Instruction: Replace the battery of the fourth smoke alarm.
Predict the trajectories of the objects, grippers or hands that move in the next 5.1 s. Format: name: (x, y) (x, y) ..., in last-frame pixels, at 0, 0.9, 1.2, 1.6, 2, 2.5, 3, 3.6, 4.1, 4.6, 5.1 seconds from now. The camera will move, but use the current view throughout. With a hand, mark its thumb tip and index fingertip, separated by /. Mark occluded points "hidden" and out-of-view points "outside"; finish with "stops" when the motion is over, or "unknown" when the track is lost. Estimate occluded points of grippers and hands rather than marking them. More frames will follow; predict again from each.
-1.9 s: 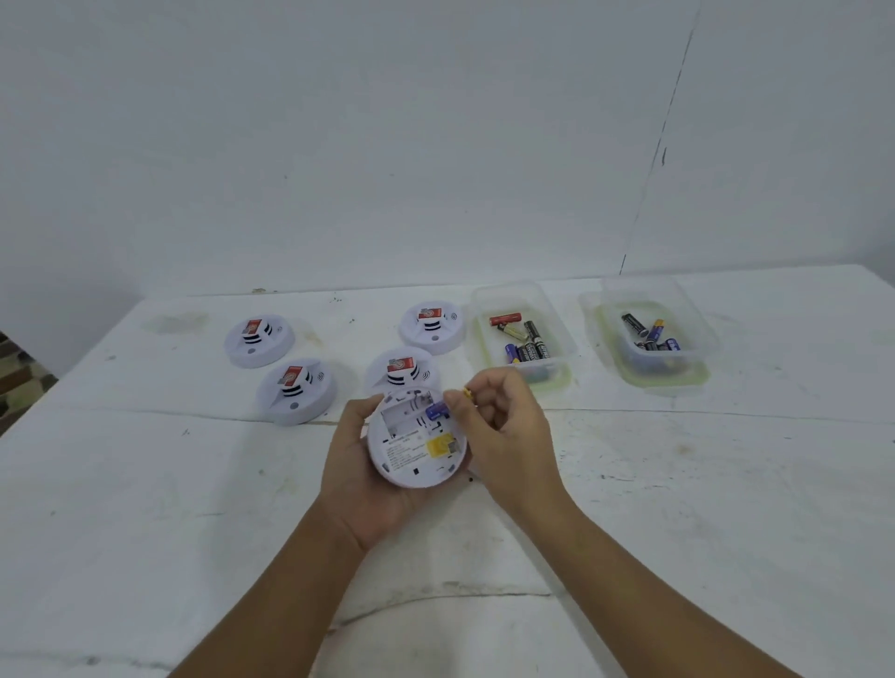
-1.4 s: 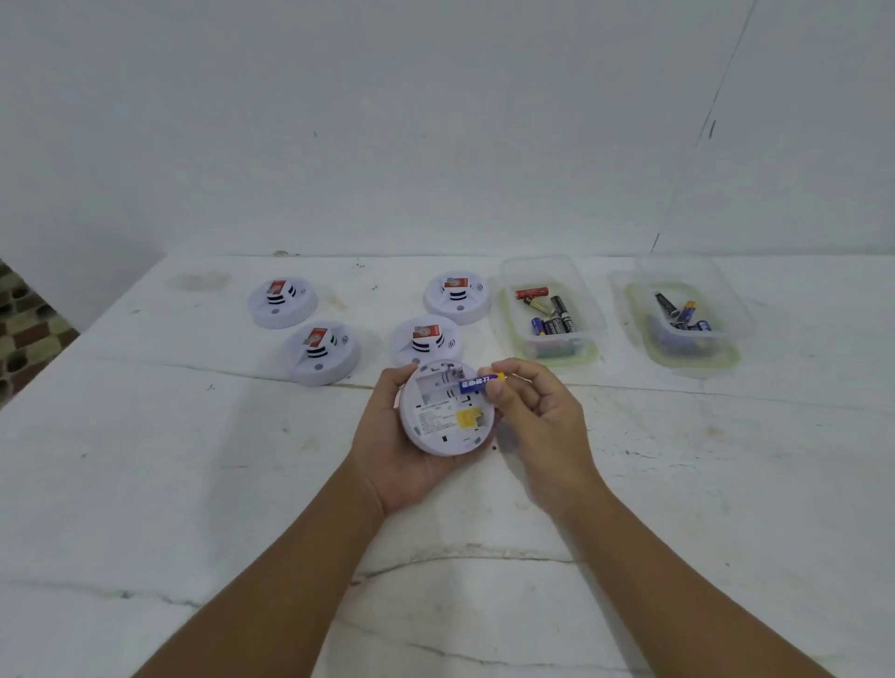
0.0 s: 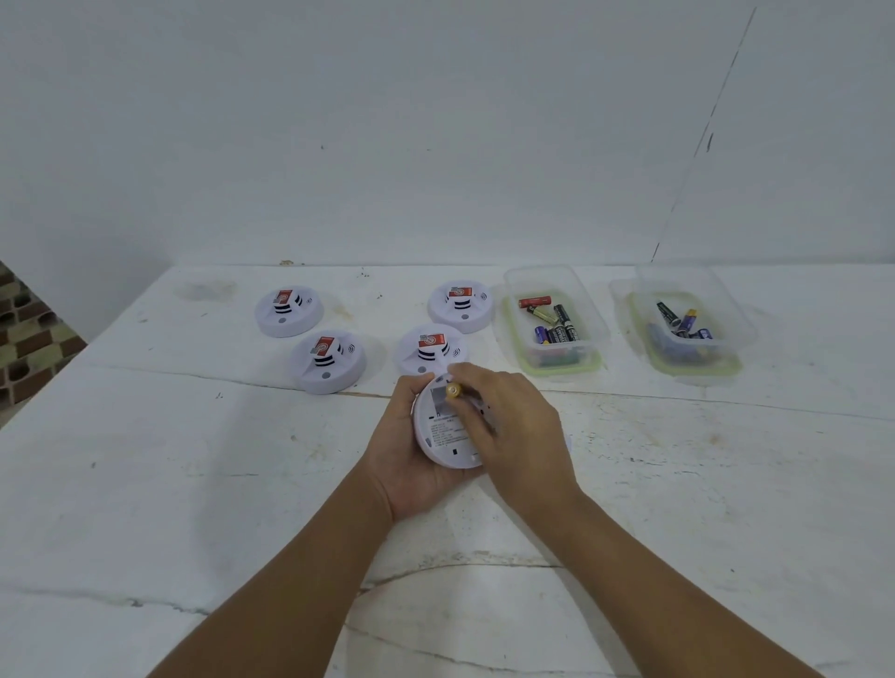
white round smoke alarm: (450, 421) (450, 422) (455, 420) (455, 419) (464, 370) (481, 353) (473, 358) (450, 413) stops
blue and yellow battery: (454, 390) (459, 389) (461, 391) (459, 388) (457, 340) (478, 324) (470, 331) (442, 385) stops
blue and yellow battery: (541, 335) (541, 335) (541, 335) (541, 335) (538, 325) (535, 313) (531, 301) (466, 375) (466, 402) stops
left hand: (443, 380)/(479, 393) (447, 378)/(484, 380) (446, 377)/(488, 383) (442, 373)/(485, 378) (441, 328)/(481, 328) (460, 306)/(494, 313) (456, 312)/(489, 320) (433, 366)/(471, 364) (434, 376)/(478, 385) stops
right hand: (461, 396)/(454, 369) (431, 390)/(451, 370) (427, 391)/(479, 363) (424, 386)/(470, 368) (542, 307)/(539, 311) (545, 330)/(548, 331) (534, 302)/(532, 299) (473, 364)/(481, 343) (478, 398)/(486, 398) (495, 394)/(484, 389) (486, 398)/(482, 386)

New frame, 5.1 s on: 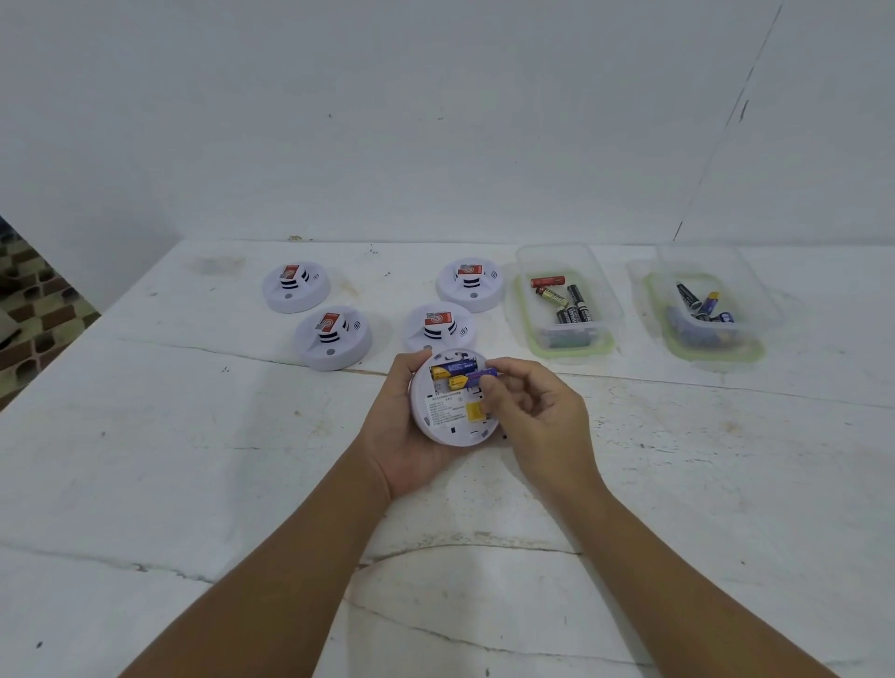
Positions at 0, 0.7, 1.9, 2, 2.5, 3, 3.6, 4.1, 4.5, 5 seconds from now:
blue and yellow battery: (474, 377) (479, 370) (454, 382) (453, 383) (449, 386) stops
white plastic alarm cover plate: (538, 406) (538, 406) (538, 406) (538, 406) (538, 406) (538, 406) (538, 406) (538, 406) (540, 428) (554, 402)
right hand: (491, 378)/(488, 366) (469, 370)/(469, 329) (479, 376)/(485, 391) (477, 376)/(483, 389) (475, 385)/(475, 401) (471, 385)/(471, 402) (474, 380)/(475, 402) (514, 395)/(529, 374) (507, 440)/(528, 397) (521, 411)/(545, 372)

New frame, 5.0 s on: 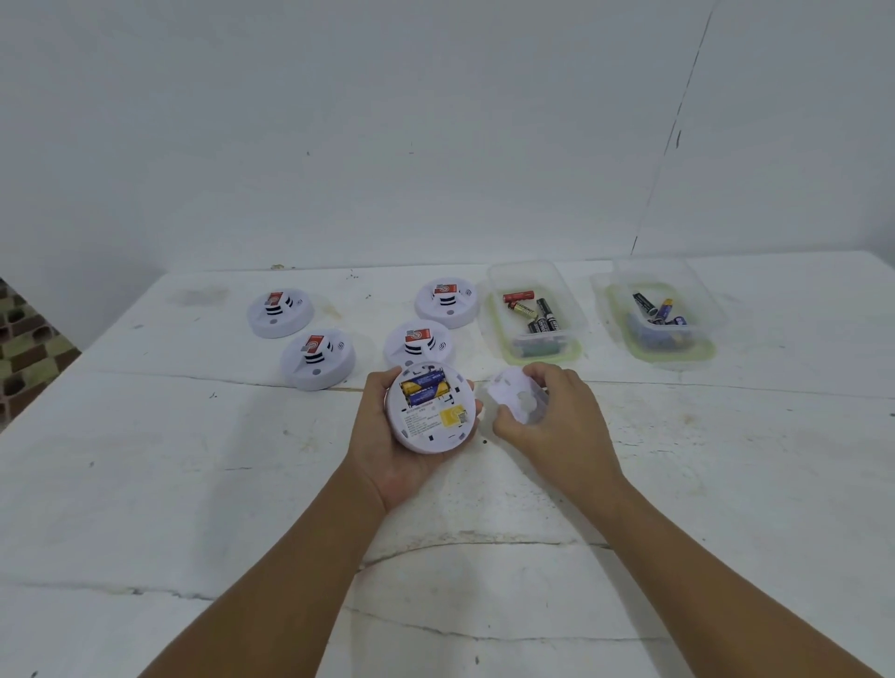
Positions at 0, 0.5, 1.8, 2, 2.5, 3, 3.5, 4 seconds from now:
white round smoke alarm: (431, 408) (427, 408) (432, 407) (434, 409) (438, 410) (437, 407) (433, 374) (422, 389)
white plastic alarm cover plate: (516, 396) (438, 398) (436, 394) (439, 394) (443, 395) (440, 399) hidden hidden
left hand: (409, 370)/(451, 367) (417, 368)/(457, 371) (420, 367)/(458, 367) (424, 367)/(463, 365) (427, 366)/(467, 367) (425, 365)/(460, 375) (432, 325)/(440, 319) (424, 332)/(435, 327)
right hand: (497, 415)/(518, 378) (418, 416)/(439, 360) (414, 398)/(447, 371) (416, 394)/(454, 370) (418, 388)/(466, 370) (441, 366)/(464, 361) (463, 347)/(451, 356) (439, 381)/(431, 366)

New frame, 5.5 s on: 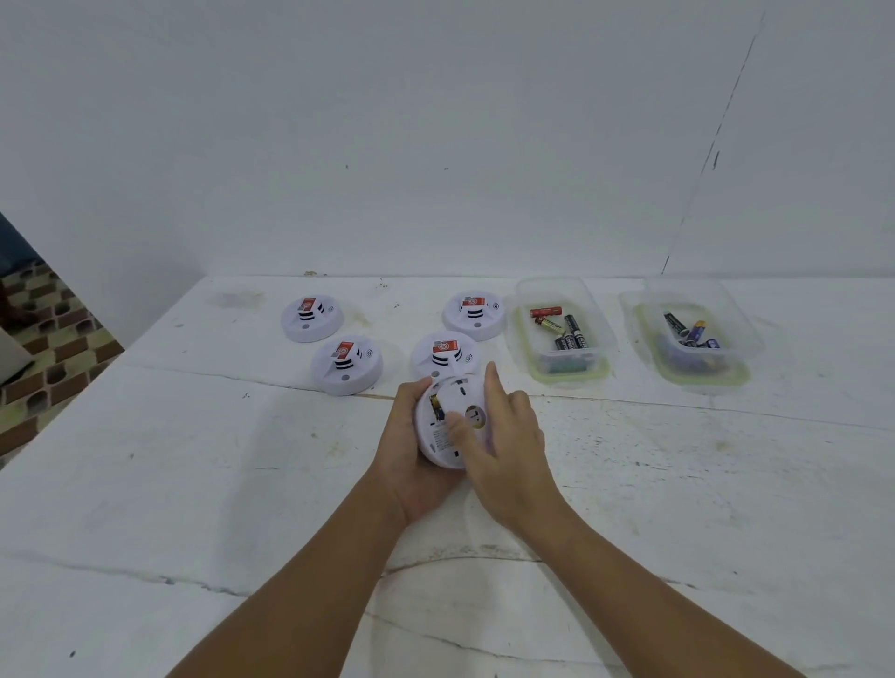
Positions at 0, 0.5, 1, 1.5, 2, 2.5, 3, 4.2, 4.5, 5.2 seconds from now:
white round smoke alarm: (453, 422) (452, 425) (455, 427) (454, 427) (455, 427) (454, 425) (457, 425) (483, 407) (495, 415) (489, 416)
left hand: (441, 382)/(483, 382) (444, 386)/(479, 384) (444, 385)/(483, 391) (444, 384)/(481, 393) (446, 385)/(478, 390) (448, 381)/(485, 385) (447, 381)/(484, 387) (448, 384)/(450, 365) (465, 413)/(470, 397) (464, 410)/(470, 392)
right hand: (457, 410)/(491, 357) (444, 418)/(476, 367) (436, 419)/(470, 385) (435, 425)/(466, 386) (437, 423)/(464, 380) (438, 408)/(478, 391) (437, 407)/(482, 399) (514, 403)/(507, 380) (525, 400)/(529, 382) (512, 375)/(502, 374)

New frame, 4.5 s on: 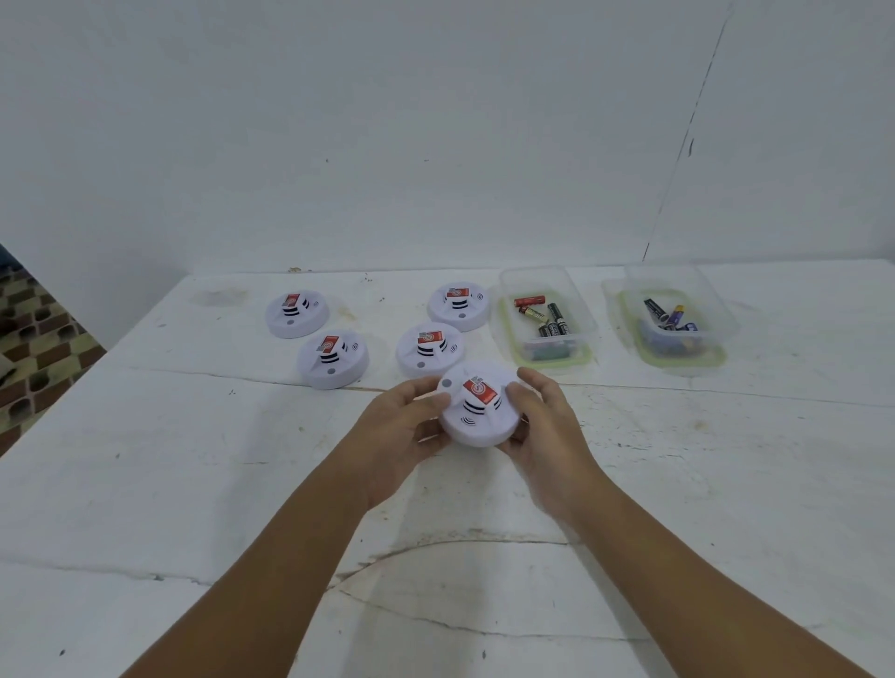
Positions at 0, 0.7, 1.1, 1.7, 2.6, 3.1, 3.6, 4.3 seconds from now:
left hand: (450, 402)/(455, 386) (448, 398)/(454, 381) (432, 387)/(441, 371) (430, 388)/(435, 362) stops
right hand: (509, 387)/(512, 369) (495, 362)/(485, 362) (487, 398)/(485, 360) (477, 438)/(495, 362) (476, 440)/(501, 359) stops

